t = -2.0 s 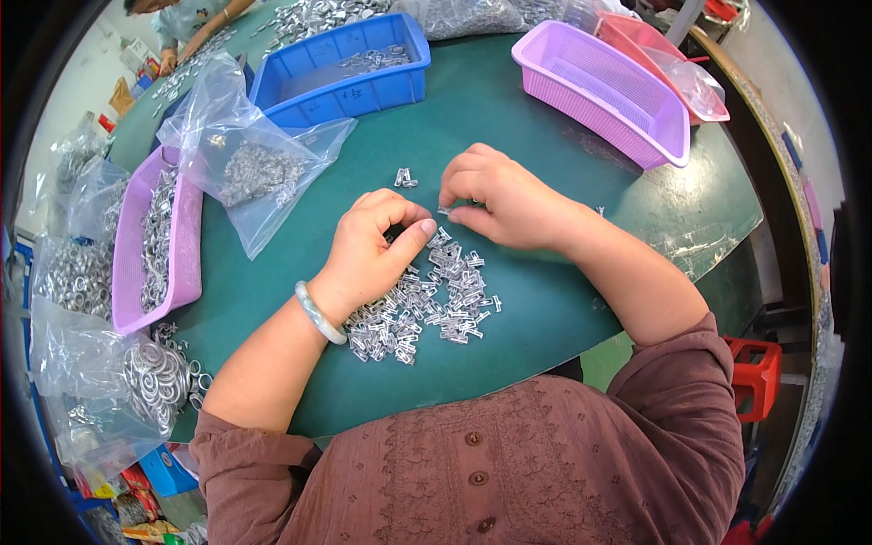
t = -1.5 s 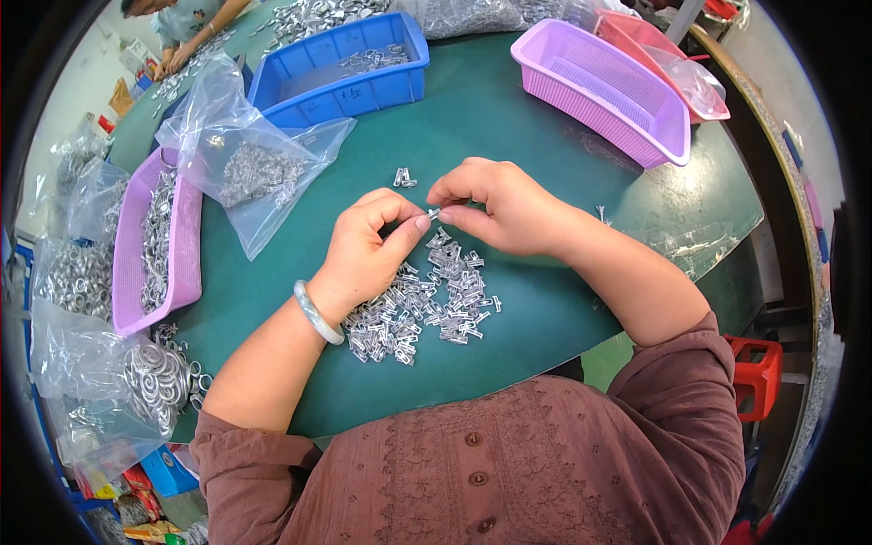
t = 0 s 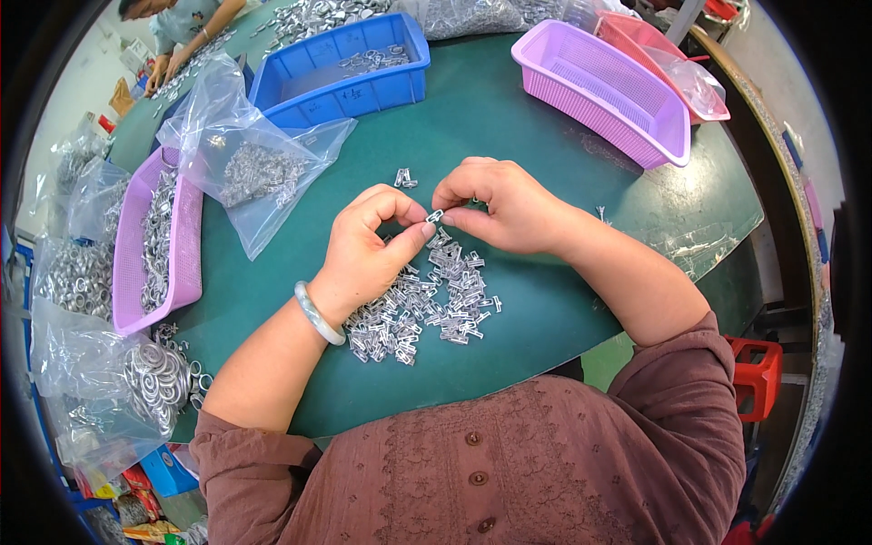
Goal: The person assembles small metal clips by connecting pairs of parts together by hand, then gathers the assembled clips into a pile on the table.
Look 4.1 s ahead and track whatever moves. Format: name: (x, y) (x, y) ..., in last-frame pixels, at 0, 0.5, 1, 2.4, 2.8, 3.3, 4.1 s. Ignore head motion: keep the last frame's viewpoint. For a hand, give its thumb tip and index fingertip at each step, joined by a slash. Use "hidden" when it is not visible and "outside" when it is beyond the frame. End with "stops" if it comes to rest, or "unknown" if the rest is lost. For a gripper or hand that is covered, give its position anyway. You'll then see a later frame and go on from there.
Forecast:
small metal clip: (435, 217) (437, 222) (436, 222) (428, 208) (428, 211) (402, 183) (371, 117)
right hand: (452, 220)/(442, 208) (448, 220)/(437, 210) (447, 220)/(436, 211) (443, 217)/(447, 209) (441, 226)/(446, 214) (489, 165)/(482, 161) (459, 203)/(450, 194)

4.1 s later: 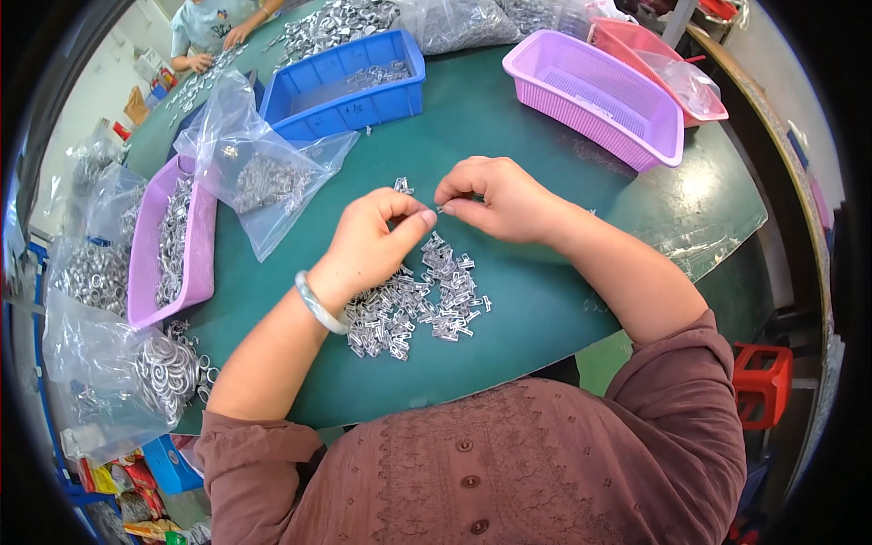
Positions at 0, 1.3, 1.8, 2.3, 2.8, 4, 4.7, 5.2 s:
small metal clip: (440, 208) (430, 207) (432, 197) (431, 196) (432, 213) (434, 208) (454, 256) hidden
small metal clip: hidden hidden hidden hidden hidden hidden (486, 194) (447, 221)
left hand: (429, 216)/(420, 216) (372, 138)/(369, 136) (369, 81)/(372, 71) (416, 187)/(425, 195) (421, 211)/(426, 223) (424, 214)/(427, 213) (443, 253)/(439, 249) (436, 236)/(433, 228)
right hand: (450, 210)/(443, 201) (445, 210)/(445, 205) (445, 199)/(445, 195) (438, 199)/(442, 201) (443, 213)/(442, 213) (445, 214)/(444, 211) (492, 203)/(478, 193) (463, 226)/(453, 220)

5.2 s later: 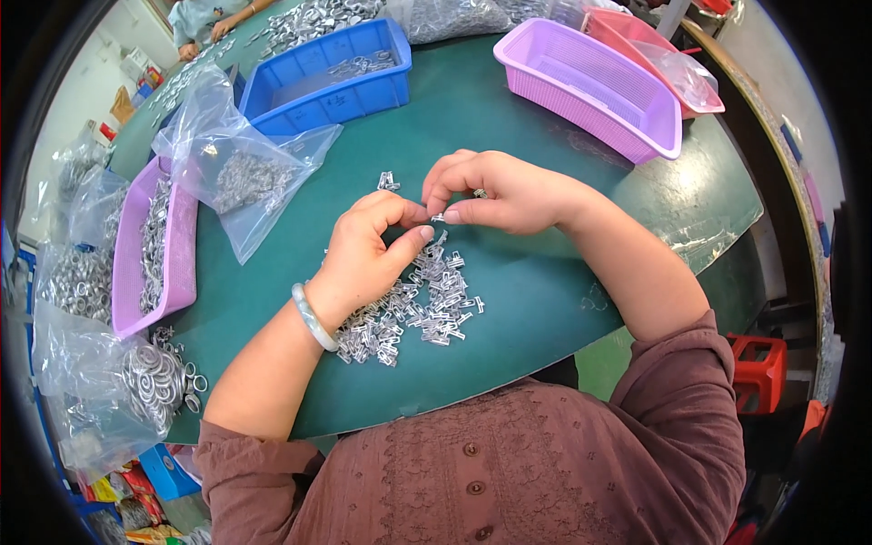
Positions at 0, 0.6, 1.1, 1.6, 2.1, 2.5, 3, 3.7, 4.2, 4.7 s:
small metal clip: (437, 217) (424, 209) (421, 208) (426, 207) (433, 217) (442, 238) (442, 238) hidden hidden hidden
left hand: (426, 232)/(422, 224) (417, 217)/(417, 221) (409, 210)/(413, 220) (414, 217)/(414, 218) (423, 229)/(420, 227) (426, 247)/(423, 242) (426, 242)/(422, 239) (426, 228)/(421, 229) (422, 225)/(415, 222) (418, 220)/(416, 211)
right hand: (454, 222)/(443, 216) (432, 204)/(419, 200) (435, 211)/(435, 211) (439, 211)/(435, 206) (463, 175)/(456, 168) (491, 183)/(490, 180) (487, 191)/(480, 187) (450, 216)/(448, 208) (444, 216)/(442, 208) (443, 212)/(445, 201)

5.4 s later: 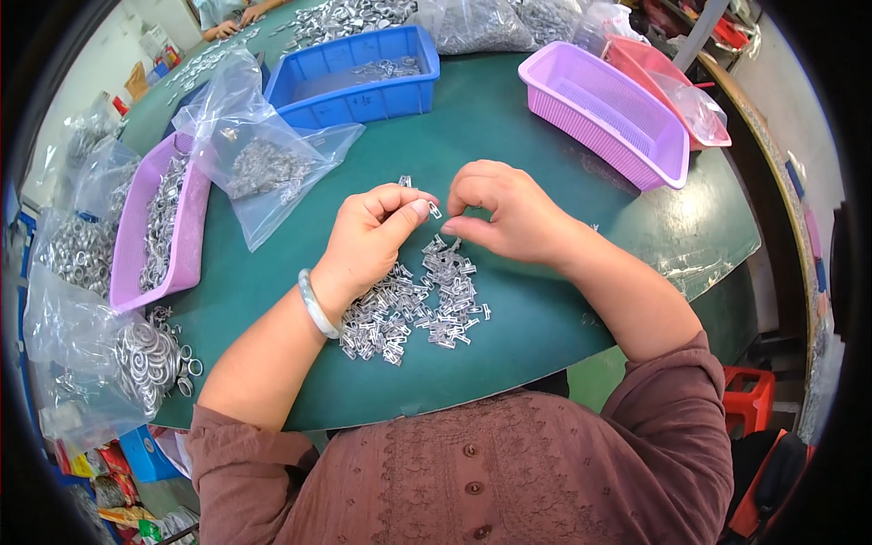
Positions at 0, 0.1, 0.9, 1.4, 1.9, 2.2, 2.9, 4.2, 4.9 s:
small metal clip: hidden hidden (483, 219) (448, 218) (442, 211) (444, 214) (445, 217) (427, 184) hidden
left hand: (423, 206)/(434, 204) (420, 204)/(432, 202) (388, 102)/(383, 99) (437, 222)/(440, 229) (428, 215)/(431, 220) (433, 223)/(433, 220) (436, 229)/(436, 220) (417, 192)/(416, 187) (422, 155)/(420, 147)
right hand: (451, 227)/(459, 216) (463, 218)/(468, 208) (499, 220)/(502, 212) (465, 223)/(464, 214) (459, 218)/(456, 214) (456, 222)/(457, 216) (460, 227)/(459, 216) (495, 185)/(488, 174) (494, 192)/(489, 190)

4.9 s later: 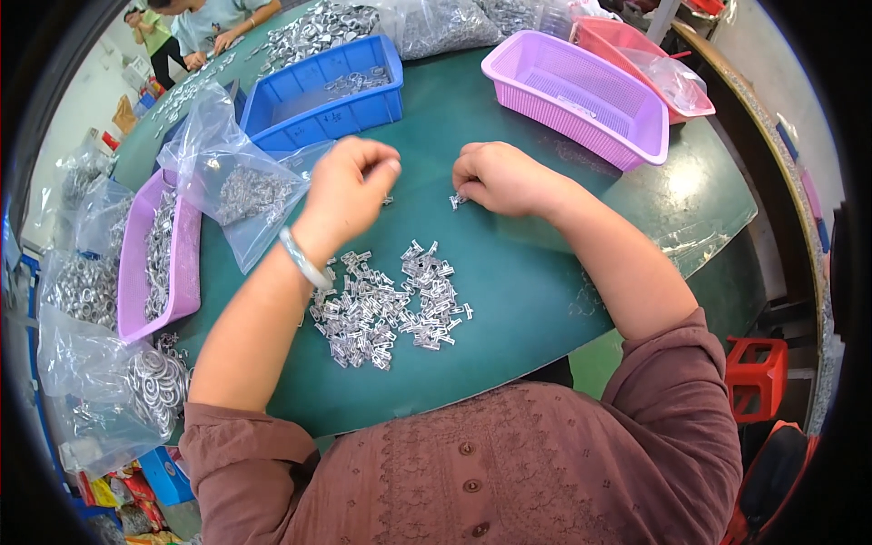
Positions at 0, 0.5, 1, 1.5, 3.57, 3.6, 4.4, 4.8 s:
small metal clip: (462, 199) (460, 199) (432, 209) (422, 212) hidden hidden hidden hidden
small metal clip: hidden hidden hidden hidden (447, 204) (444, 206) (422, 220) (423, 222)
left hand: (389, 165)/(387, 157) (402, 222)/(405, 214) (413, 227)/(414, 217) (409, 223)/(408, 219) (418, 254)/(411, 248) (416, 249)/(410, 242) (415, 232)/(409, 231) (417, 238)/(410, 233)
right hand: (466, 191)/(462, 189) (468, 193)/(464, 189) (441, 207)/(435, 199) (428, 197)/(426, 211) (456, 210)/(448, 196) (454, 211)/(445, 198) (437, 221)/(416, 199) (438, 221)/(413, 194)

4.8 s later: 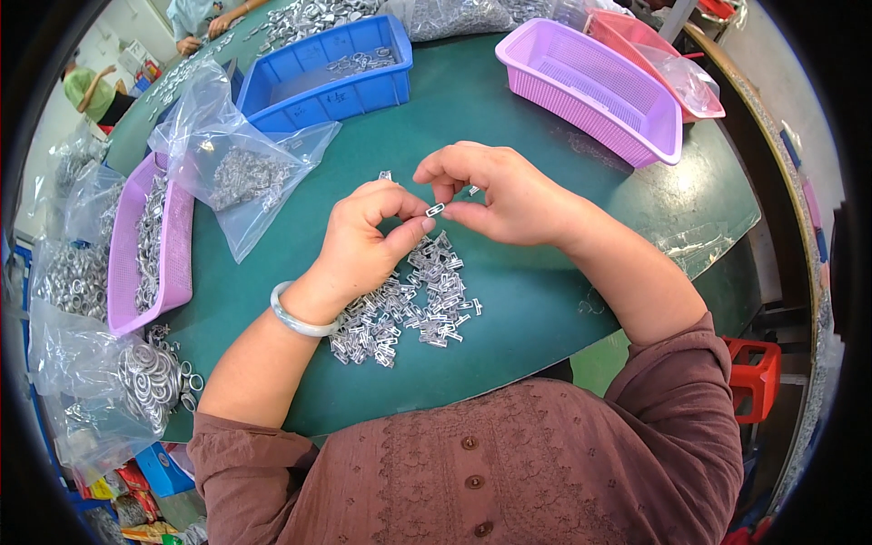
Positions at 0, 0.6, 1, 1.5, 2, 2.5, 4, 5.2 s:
small metal clip: (435, 210) (448, 241) hidden hidden hidden hidden hidden hidden
small metal clip: (473, 189) (474, 188) (439, 211) (433, 205) (434, 207) hidden hidden hidden
small metal clip: hidden hidden hidden hidden hidden (440, 238) (430, 195) (423, 193)
left hand: (427, 226)/(420, 220) (433, 244)/(429, 233) (427, 226)/(422, 221) (425, 221)/(421, 217) (424, 222)/(420, 218) (348, 180)/(347, 168) (411, 211)/(411, 185) (418, 202)/(411, 204)
right hand: (451, 209)/(427, 180) (487, 187)/(480, 178) (455, 212)/(452, 204) (448, 207)/(443, 195) (447, 211)/(444, 196) (453, 239)/(453, 226) (438, 191)/(438, 188) (434, 196)/(434, 192)

